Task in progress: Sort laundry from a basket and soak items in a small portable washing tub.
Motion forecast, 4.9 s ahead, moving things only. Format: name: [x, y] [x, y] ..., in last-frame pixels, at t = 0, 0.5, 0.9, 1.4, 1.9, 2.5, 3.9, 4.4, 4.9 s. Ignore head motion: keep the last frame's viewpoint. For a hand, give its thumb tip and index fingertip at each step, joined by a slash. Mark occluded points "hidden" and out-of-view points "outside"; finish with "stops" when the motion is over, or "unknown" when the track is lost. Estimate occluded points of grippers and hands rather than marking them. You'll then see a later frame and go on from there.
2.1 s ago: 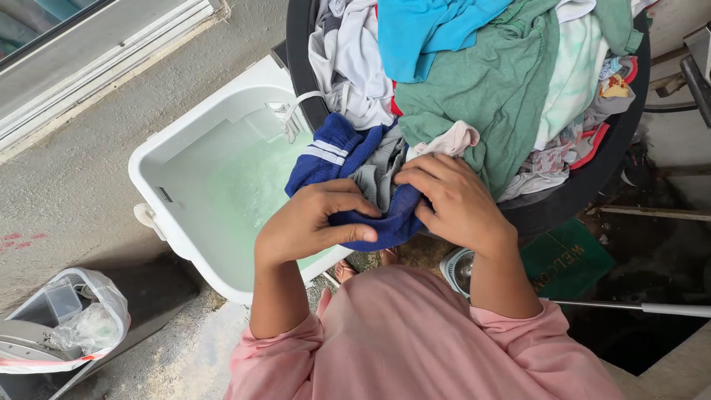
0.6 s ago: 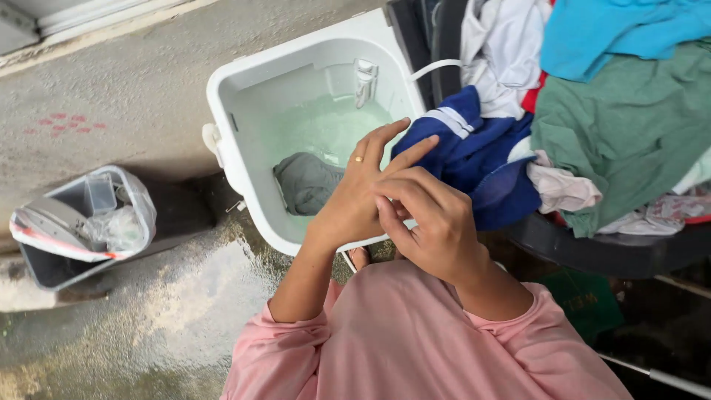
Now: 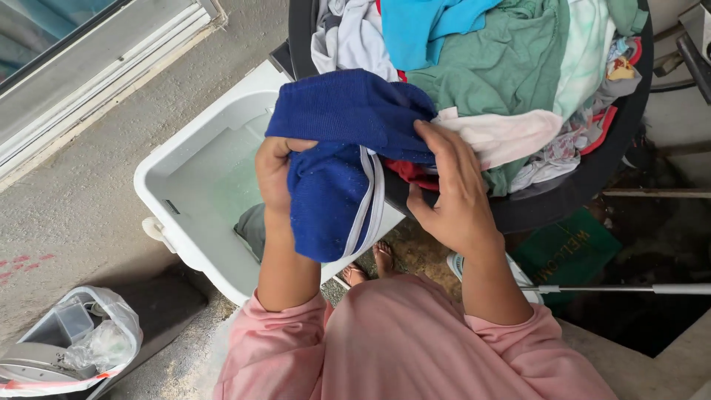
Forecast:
navy garment with white stripes: [342, 150] [203, 169] [206, 190] [328, 205] stops
turquoise printed shirt: [428, 24] [428, 24] [428, 24] [428, 24] [428, 24] [428, 24] [261, 220] [252, 240] [290, 248]
left hand: [304, 144]/[311, 116] [163, 152]/[179, 122] [160, 200]/[174, 169] [296, 195]/[294, 178] [440, 66]/[431, 44] [442, 79]/[434, 78] [243, 217]/[220, 209] [243, 263]/[236, 229] [236, 264]/[251, 241]
right hand: [418, 188]/[419, 126] [349, 177]/[334, 119] [275, 187]/[270, 175] [315, 225]/[308, 198] [430, 140]/[430, 119] [459, 119]/[476, 66] [241, 228]/[213, 203] [297, 206]/[288, 204] [309, 206]/[307, 215]

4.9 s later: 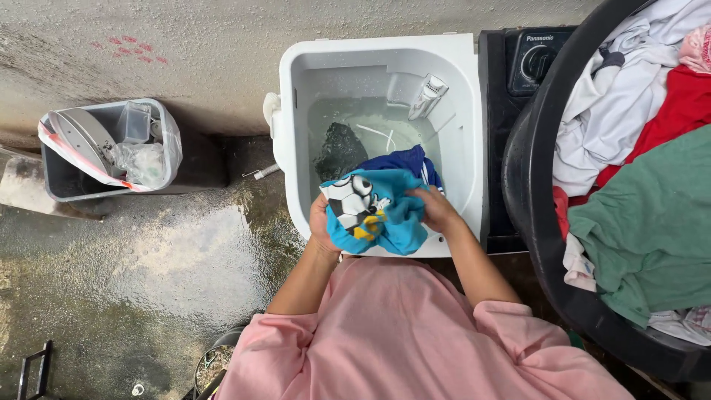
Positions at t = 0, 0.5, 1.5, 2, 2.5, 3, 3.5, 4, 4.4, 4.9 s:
turquoise printed shirt: [375, 209] [358, 240] [356, 151] [325, 156] [385, 207] [431, 157] [413, 152] stops
sage green shirt: [650, 222] [650, 222] [650, 222] [650, 222] [650, 222] [650, 222] [650, 222] [650, 222] [660, 197] [587, 177]
left hand: [334, 190]/[361, 182] [292, 149]/[315, 153] [312, 147]/[355, 128] [321, 115]/[315, 98] [375, 226]/[397, 200] [368, 204]/[374, 190] [466, 184]/[476, 172] [682, 231]/outside outside/[692, 184] [646, 106]/[618, 129]
right hand: [410, 186]/[396, 189] [429, 261]/[373, 233] [394, 160]/[391, 148] [386, 238]/[387, 230] [372, 187]/[360, 167] [510, 122]/[481, 124] [467, 191]/[476, 145] [703, 261]/outside [634, 271]/[698, 244] [583, 245]/[595, 227]

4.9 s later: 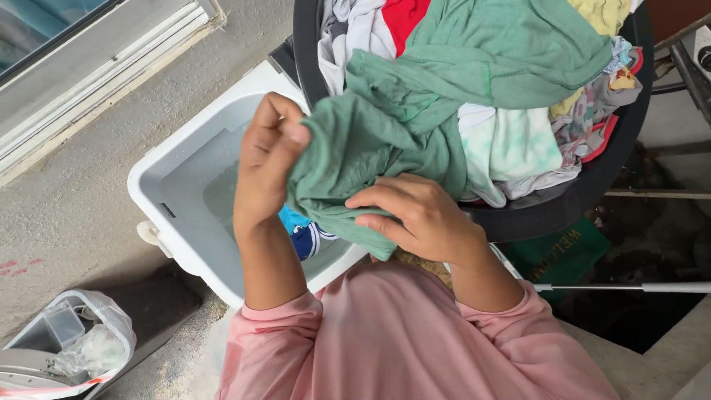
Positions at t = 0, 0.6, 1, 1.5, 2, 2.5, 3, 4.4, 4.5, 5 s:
sage green shirt: [394, 128] [389, 119] [423, 76] stops
mint tie-dye shorts: [511, 144] [465, 147] [515, 148] [361, 122] [369, 126] [379, 140] [328, 146] [338, 159] [336, 157] [313, 172]
pale yellow patterned underwear: hidden hidden hidden [375, 108] [368, 194] [363, 259] [256, 235] [326, 222] stops
left hand: [262, 131]/[278, 148] [363, 71]/[356, 51] [421, 167]/[419, 84] [306, 104]/[340, 85] [403, 219]/[393, 135] [374, 232]/[359, 183] [175, 249]/[194, 243] [247, 182]/[242, 176] [245, 187]/[237, 181] [218, 226]/[209, 220]
right hand: [360, 222]/[355, 204] [486, 156]/[500, 157] [602, 205]/[580, 182] [406, 172]/[422, 135] [405, 195]/[415, 170] outside/[361, 382] [296, 259]/[270, 231] [417, 149]/[423, 135] [414, 155]/[412, 132] [325, 168]/[327, 143]

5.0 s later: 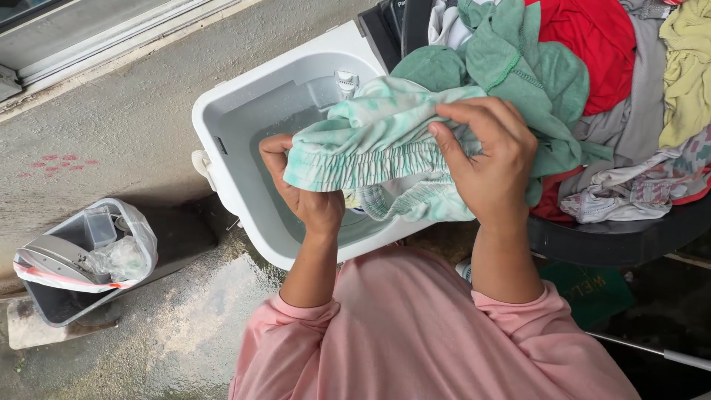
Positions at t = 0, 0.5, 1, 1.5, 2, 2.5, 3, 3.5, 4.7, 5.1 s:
sage green shirt: [517, 78] [517, 78] [517, 78] [517, 78] [517, 78] [517, 78] [491, 124] [355, 195] [282, 166] [230, 200]
mint tie-dye shorts: [383, 144] [292, 211] [275, 196] [318, 212] stops
left hand: [308, 154]/[300, 146] [158, 240]/[156, 232] [251, 204]/[236, 197] [171, 298]/[149, 293] [158, 295]/[143, 288] [342, 151]/[345, 145] [482, 136]/[454, 125] [266, 193]/[333, 135] [226, 178]/[241, 168] [244, 194]/[231, 152]
right hand: [430, 133]/[448, 107] [322, 192]/[317, 182] [209, 215]/[216, 214] [151, 257]/[154, 256] [197, 307]/[170, 285] [351, 195]/[351, 173] [455, 195]/[473, 187] [382, 163]/[426, 105] [311, 136]/[282, 83] [274, 177]/[263, 161]

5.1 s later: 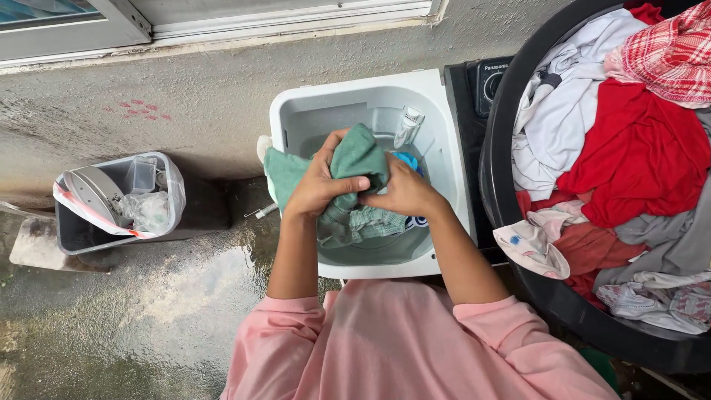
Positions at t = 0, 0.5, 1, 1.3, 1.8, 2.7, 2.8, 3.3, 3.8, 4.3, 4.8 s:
sage green shirt: [333, 172] [351, 177] [365, 165] [365, 161] [366, 175] [359, 185] [354, 187] [382, 172] [383, 186] [361, 219] [410, 142]
left hand: [357, 170]/[354, 131] [292, 163]/[309, 145] [310, 159]/[310, 143] [262, 149]/[288, 144] [322, 167]/[323, 150] [365, 235]/[375, 179] [363, 223]/[358, 162] [347, 189]/[356, 192] [319, 190]/[317, 179] [336, 241]/[363, 202] [331, 238]/[326, 205]
right hand: [377, 164]/[364, 148] [398, 150]/[403, 140] [442, 148]/[428, 130] [469, 136]/[464, 132] [429, 149]/[424, 140] [368, 195]/[354, 186] [371, 183]/[357, 170] [405, 164]/[417, 123] [437, 134]/[431, 138] [367, 199]/[346, 205] [474, 120]/[525, 64]

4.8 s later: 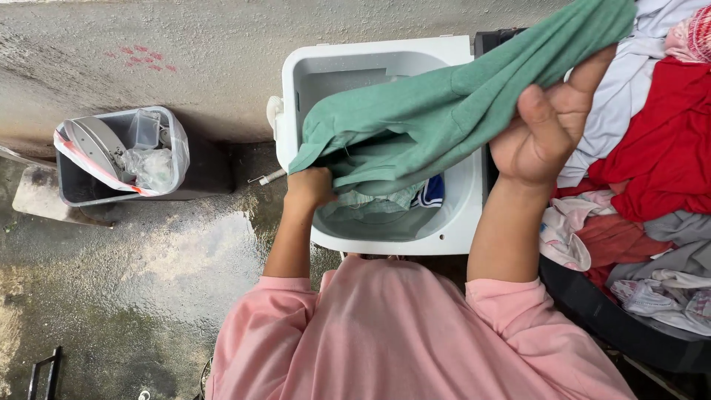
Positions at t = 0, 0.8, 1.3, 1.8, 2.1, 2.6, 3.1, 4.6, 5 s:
sage green shirt: [433, 117] [357, 198] stops
red plaid garment: [691, 37] [691, 37] [691, 37] [691, 37] [677, 80] [530, 195] [379, 171] [392, 101] [381, 123]
left hand: [343, 214]/[340, 179] [545, 210]/[559, 190] [626, 279]/[651, 242] outside [685, 146]/[703, 141] [559, 183]/[614, 125] [355, 130]/[351, 124] [375, 176]/[341, 131] [325, 145]/[329, 135]
right hand: [524, 94]/[598, 29] [506, 248]/[508, 240] [626, 253]/[649, 228] [622, 216]/[644, 219] [637, 225]/[660, 209] [640, 230]/[699, 202] [434, 129]/[410, 125] [399, 93]/[399, 68] [416, 114]/[425, 98]

